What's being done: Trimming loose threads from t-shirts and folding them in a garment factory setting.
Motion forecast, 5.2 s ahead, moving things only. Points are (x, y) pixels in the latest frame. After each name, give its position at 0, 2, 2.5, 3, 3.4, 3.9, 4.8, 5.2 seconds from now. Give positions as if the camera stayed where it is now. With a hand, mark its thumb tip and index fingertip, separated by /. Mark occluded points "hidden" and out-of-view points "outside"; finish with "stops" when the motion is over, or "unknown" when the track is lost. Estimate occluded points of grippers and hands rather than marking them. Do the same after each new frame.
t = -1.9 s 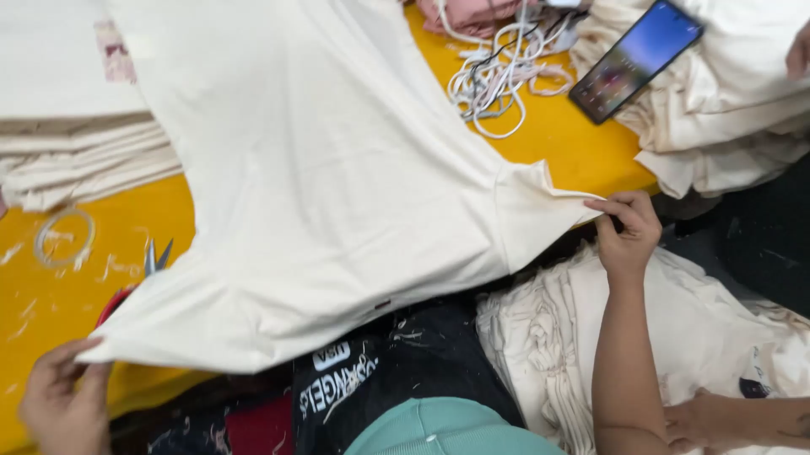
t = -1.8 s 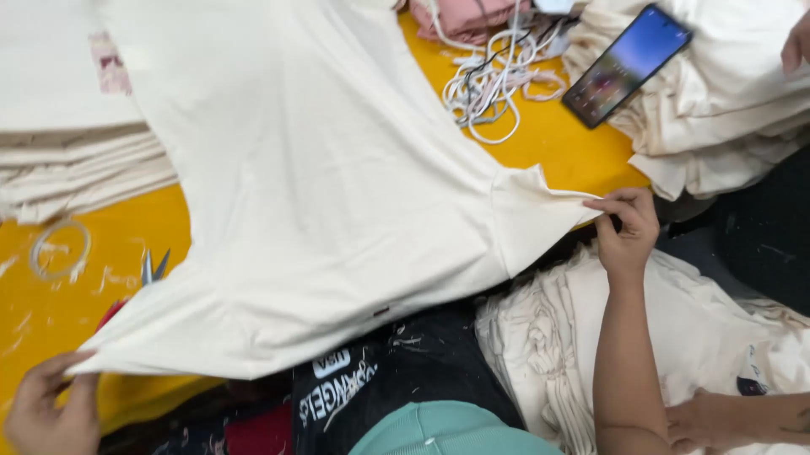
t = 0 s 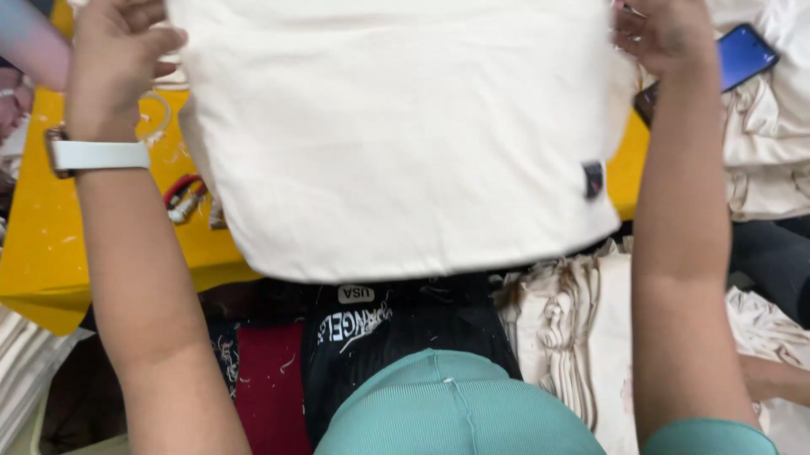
cream FUBU t-shirt: (405, 133) hidden hidden (391, 90) (391, 102) (389, 110) (401, 121) (382, 130)

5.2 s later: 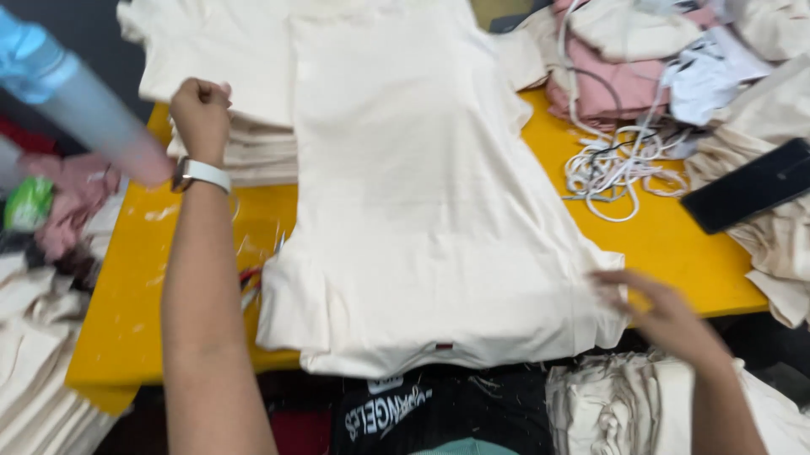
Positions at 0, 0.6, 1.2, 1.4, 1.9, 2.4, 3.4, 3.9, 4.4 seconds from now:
cream FUBU t-shirt: (424, 202) (443, 209) (421, 213) (426, 217) (442, 78) (491, 73) (472, 209) (432, 275) (441, 274)
left hand: (226, 82)/(228, 95) (233, 354)/(248, 327) (207, 334)/(214, 326) (214, 297)/(221, 272) (305, 103)/(318, 118) (265, 141)/(275, 161) (206, 287)/(170, 262) (273, 332)/(274, 330) (383, 194)/(372, 175)
right hand: (611, 302)/(595, 280) (690, 271)/(695, 260) (631, 339)/(608, 317) (675, 311)/(642, 307) (592, 120)/(562, 117) (643, 197)/(631, 192) (771, 227)/(753, 245) (638, 279)/(628, 269) (406, 194)/(399, 172)

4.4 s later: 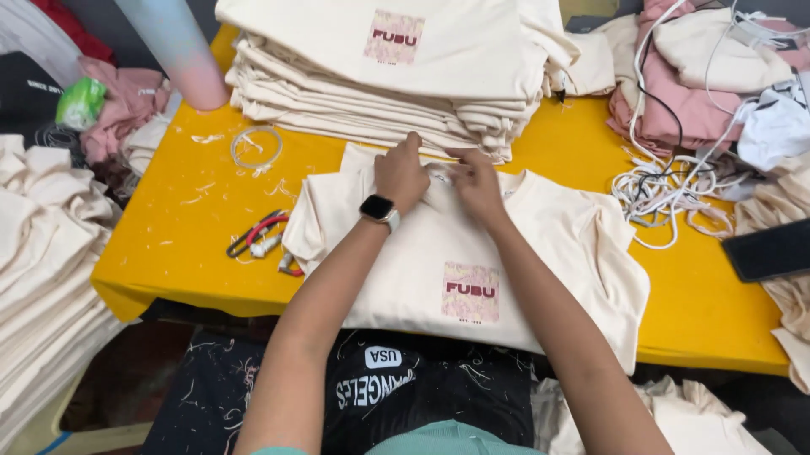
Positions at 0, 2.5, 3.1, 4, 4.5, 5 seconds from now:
cream FUBU t-shirt: (462, 259) outside outside hidden hidden hidden
right hand: (448, 172)/(446, 149) outside (125, 213)/(124, 210) (452, 338)/(441, 320) (470, 334)/(470, 312) (513, 334)/(542, 307)

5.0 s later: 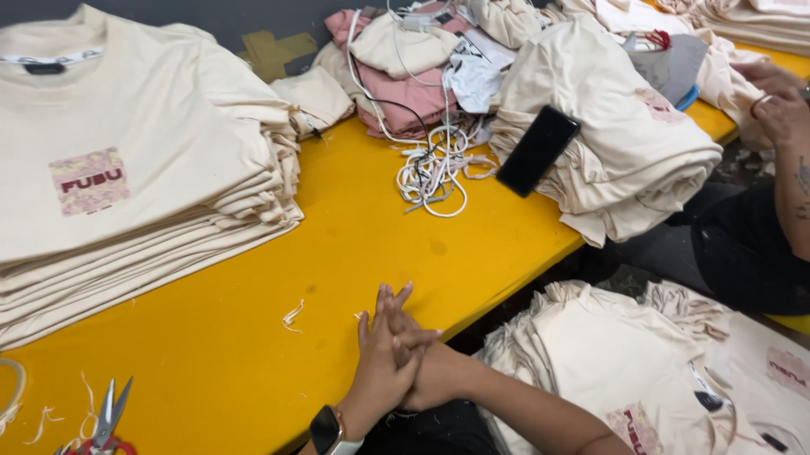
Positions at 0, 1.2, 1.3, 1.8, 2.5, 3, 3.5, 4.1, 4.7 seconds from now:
cream FUBU t-shirt: (626, 379) (626, 379) (626, 379) (626, 379) (690, 452) (574, 446) (250, 228) (285, 389) (307, 352)
left hand: (426, 345)/(443, 337) (429, 350)/(420, 301) (429, 350)/(421, 302) (427, 353)/(421, 311) (549, 369)/(571, 351) (365, 432)/(351, 378) unknown
right hand: (382, 385)/(375, 356) (500, 193)/(526, 159) (492, 213)/(518, 175) (479, 330)/(485, 288) (573, 361)/(572, 359) (801, 439)/(754, 385) (542, 132)/(536, 139) (433, 326)/(421, 307) (261, 293)/(246, 231)

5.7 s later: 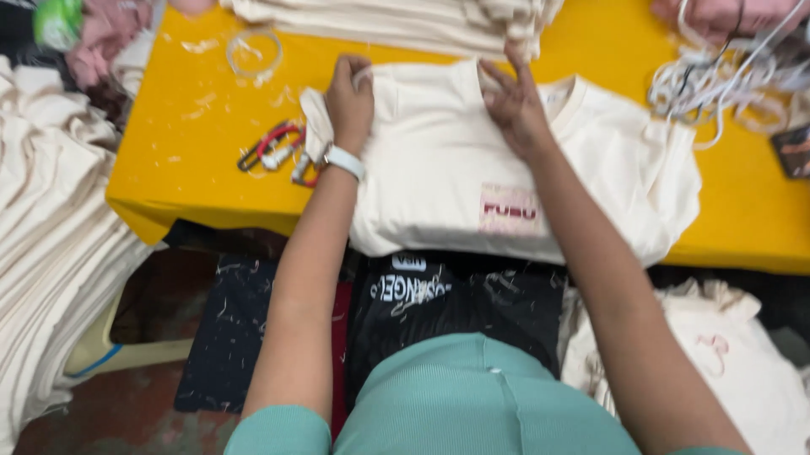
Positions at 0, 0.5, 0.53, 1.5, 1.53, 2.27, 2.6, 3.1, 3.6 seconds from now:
left hand: (369, 77)/(366, 69) (381, 76)/(380, 68) (382, 77)/(380, 69) (379, 79)/(381, 67) (379, 80)/(381, 68) (365, 60)/(371, 50) (290, 61)/(282, 46) (220, 50)/(213, 46) unknown
right hand: (500, 90)/(506, 51) (596, 171)/(587, 159) (607, 179)/(597, 169) (623, 195)/(615, 181) (623, 195)/(615, 181) (623, 197)/(613, 184) (613, 198)/(611, 184) (611, 149)/(612, 135) (593, 130)/(597, 107)

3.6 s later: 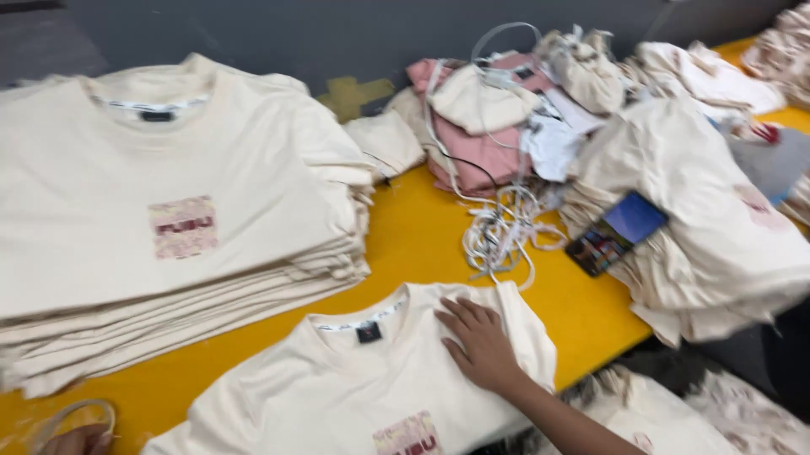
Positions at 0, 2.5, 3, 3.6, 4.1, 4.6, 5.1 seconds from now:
cream FUBU t-shirt: (171, 190) (171, 190) (171, 190) (171, 190) (173, 199) (144, 188) outside
right hand: (444, 342)/(437, 317) (447, 344)/(441, 312) (443, 345)/(438, 311) (426, 314)/(434, 293) (339, 233)/(361, 222) (405, 75)/(436, 73) outside

